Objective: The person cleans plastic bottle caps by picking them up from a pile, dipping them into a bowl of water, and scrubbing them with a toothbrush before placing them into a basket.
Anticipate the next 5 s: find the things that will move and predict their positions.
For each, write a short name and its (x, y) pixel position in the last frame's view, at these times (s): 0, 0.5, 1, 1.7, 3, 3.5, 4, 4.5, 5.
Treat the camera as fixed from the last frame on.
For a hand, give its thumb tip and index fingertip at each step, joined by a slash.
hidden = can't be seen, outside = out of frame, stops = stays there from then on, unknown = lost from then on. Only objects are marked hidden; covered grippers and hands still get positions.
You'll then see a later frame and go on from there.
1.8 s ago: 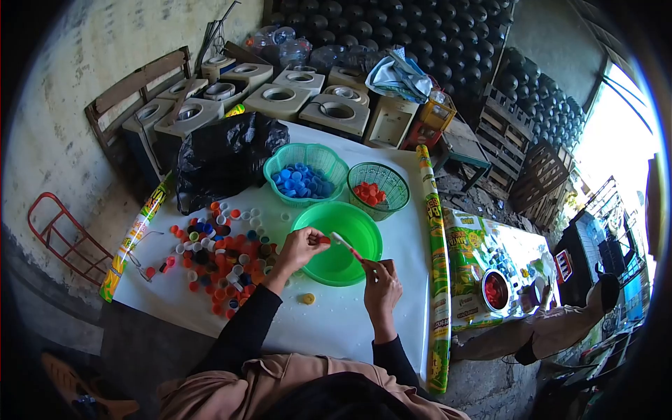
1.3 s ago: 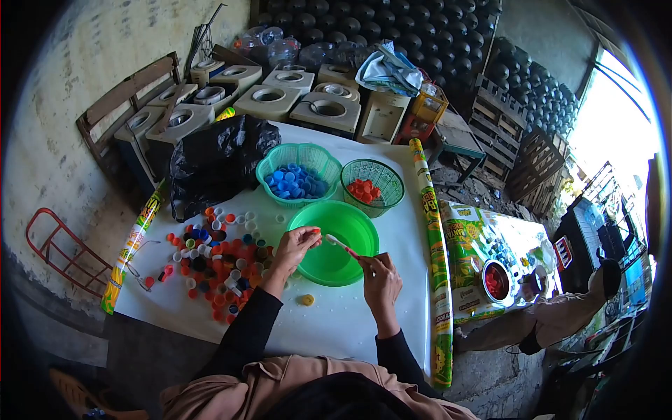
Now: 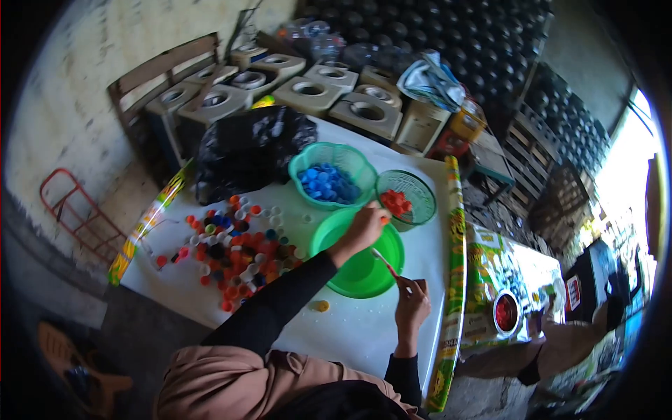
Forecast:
red and white toothbrush: (392, 270) (393, 262) (376, 245) (386, 266) (384, 262) (375, 258) (375, 256) (378, 257) (379, 267)
orange-red bottle cap: hidden hidden hidden (287, 233) (349, 238) (348, 243) (345, 241) stops
left hand: (383, 220)/(388, 217) (311, 209)/(315, 206) (257, 238)/(255, 229) (292, 238)/(286, 228) (352, 242)/(350, 236) (349, 247)/(350, 237) (348, 246)/(349, 238) (350, 243)/(351, 236) (350, 234)/(349, 236)
right hand: (400, 282)/(402, 280) (403, 274)/(405, 272) (387, 255)/(390, 252) (395, 276)/(396, 273) (392, 273)/(390, 268) (386, 272)/(385, 266) (384, 269)/(384, 264) (387, 272)/(387, 266) (386, 274)/(385, 271)

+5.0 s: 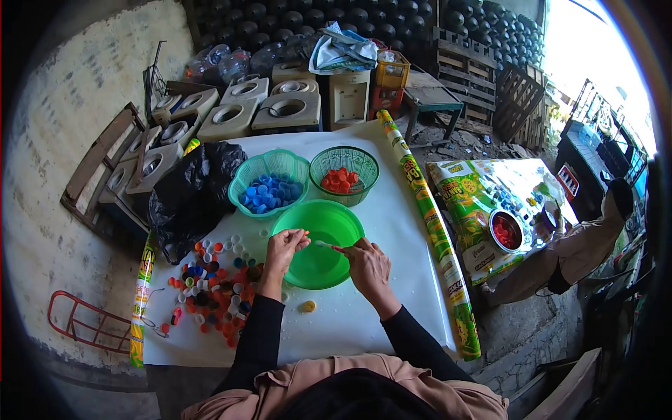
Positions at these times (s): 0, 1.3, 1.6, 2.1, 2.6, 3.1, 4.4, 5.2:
red bottle cap with white inside: (217, 247) (217, 247) (217, 247) (223, 257) (221, 264) hidden hidden hidden
left hand: (301, 230)/(303, 232) (266, 212)/(263, 204) (220, 253)/(219, 245) (228, 262)/(223, 252) (217, 270)/(219, 258) (230, 269)/(227, 262) (309, 252)/(306, 242) (301, 234)/(303, 243)
right hand: (347, 252)/(346, 250) (367, 261)/(367, 255) (358, 259)/(357, 253) (357, 260)/(357, 254) (358, 261)/(358, 256) (353, 258)/(351, 252) (344, 260)/(342, 255) (349, 254)/(345, 251)

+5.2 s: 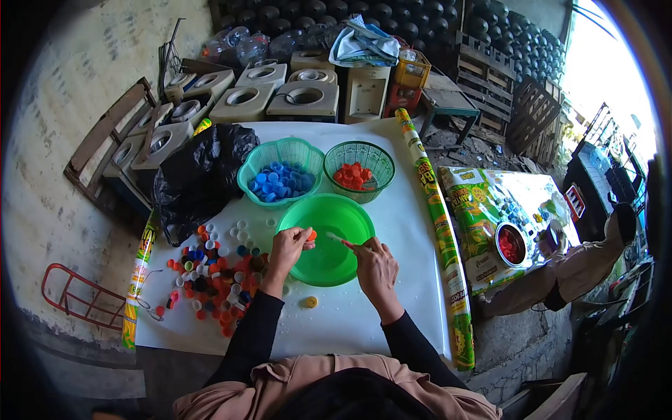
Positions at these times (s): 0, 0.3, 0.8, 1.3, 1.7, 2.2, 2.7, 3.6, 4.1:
orange bottle cap: (311, 235) (312, 236) (311, 236) (310, 237) (310, 236) (325, 202) hidden hidden hidden
orange bottle cap: hidden hidden hidden hidden hidden hidden hidden (227, 259) (244, 253)
left hand: (311, 228)/(311, 237) (310, 226)/(313, 237) (306, 229)/(311, 232) (309, 236)/(310, 231) (309, 236)/(309, 233) (326, 203)/(327, 190) (270, 228)/(269, 222) (230, 263)/(224, 257) (239, 250)/(243, 251)
right hand: (357, 254)/(354, 249) (353, 257)/(351, 253) (353, 260)/(350, 254) (350, 258)/(347, 252) (351, 255)/(348, 250) (368, 261)/(367, 256) (367, 262)/(366, 257) (366, 263)/(365, 257) (358, 261)/(355, 253)

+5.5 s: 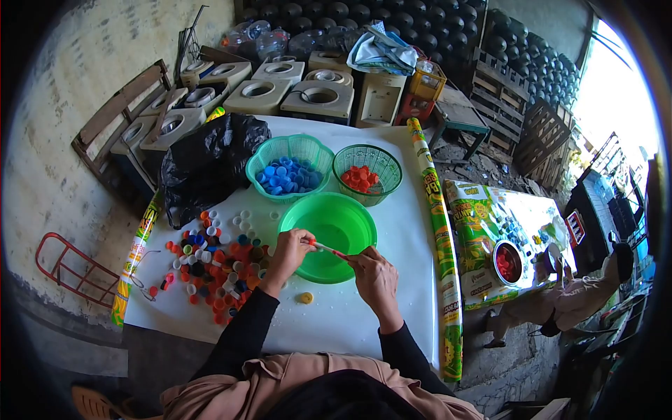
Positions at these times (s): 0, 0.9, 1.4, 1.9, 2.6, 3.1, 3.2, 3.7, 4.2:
orange bottle cap: (311, 240) (310, 240) (310, 238) (309, 237) (309, 238) (357, 177) (356, 182) hidden hidden
left hand: (313, 246)/(312, 239) (315, 245)/(311, 235) (313, 244)/(310, 230) (315, 244)/(311, 231) (315, 240)/(310, 233) (360, 185)/(358, 171) (360, 190)/(356, 173) (245, 248)/(242, 243) (253, 241)/(247, 240)

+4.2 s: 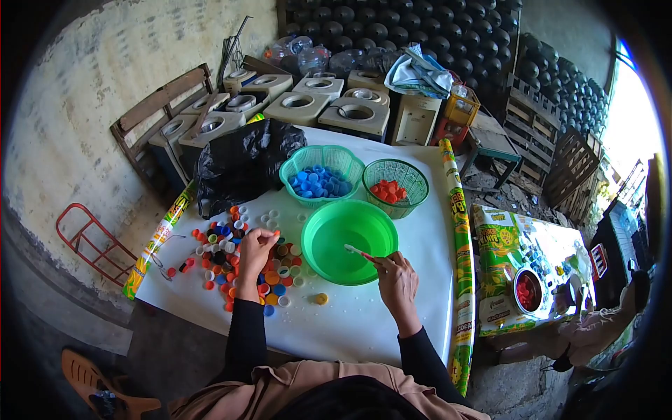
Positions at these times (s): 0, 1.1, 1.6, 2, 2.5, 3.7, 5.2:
orange bottle cap: (276, 234) (336, 238) (338, 240) (335, 236) (335, 234) (340, 241) hidden
left hand: (277, 236)/(272, 236) (341, 244)/(337, 231) (342, 245)/(338, 237) (339, 236)/(338, 230) (340, 236)/(339, 229) (342, 243)/(342, 236) (277, 231)/(275, 225)

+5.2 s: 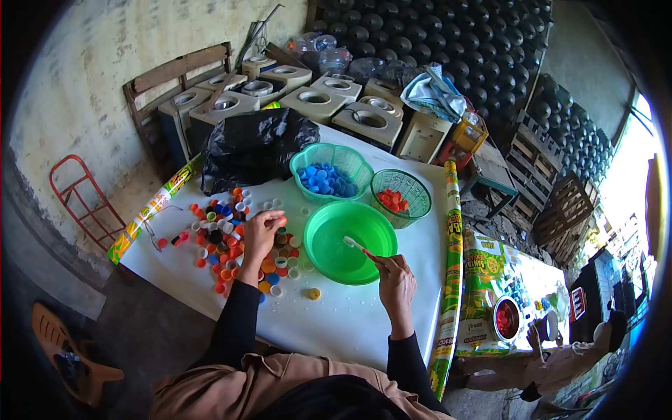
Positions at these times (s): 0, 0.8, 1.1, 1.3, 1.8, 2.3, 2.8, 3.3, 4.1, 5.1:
red and white toothbrush: (366, 253) (365, 261) (373, 260) (366, 263) (371, 252) (365, 252) (368, 249) (370, 251) (382, 252) (375, 251)
orange bottle cap: (279, 217) (340, 243) (342, 238) (346, 240) (339, 226) (340, 233) (338, 238) (338, 234) (381, 204) hidden
left hand: (282, 220)/(281, 213) (344, 249)/(342, 240) (340, 235)/(343, 234) (345, 237)/(348, 237) (338, 223)/(342, 226) (338, 227)/(342, 234) (337, 228)/(340, 232) (337, 227)/(340, 231) (384, 205)/(385, 197) (276, 239)/(280, 236)
right hand: (378, 265)/(378, 259) (378, 276)/(376, 269) (384, 276)/(382, 270) (376, 278)/(374, 271) (380, 263)/(376, 255) (378, 265)/(374, 256) (378, 263)/(376, 256) (379, 265)/(375, 256) (392, 264)/(388, 258) (388, 265)/(386, 257)

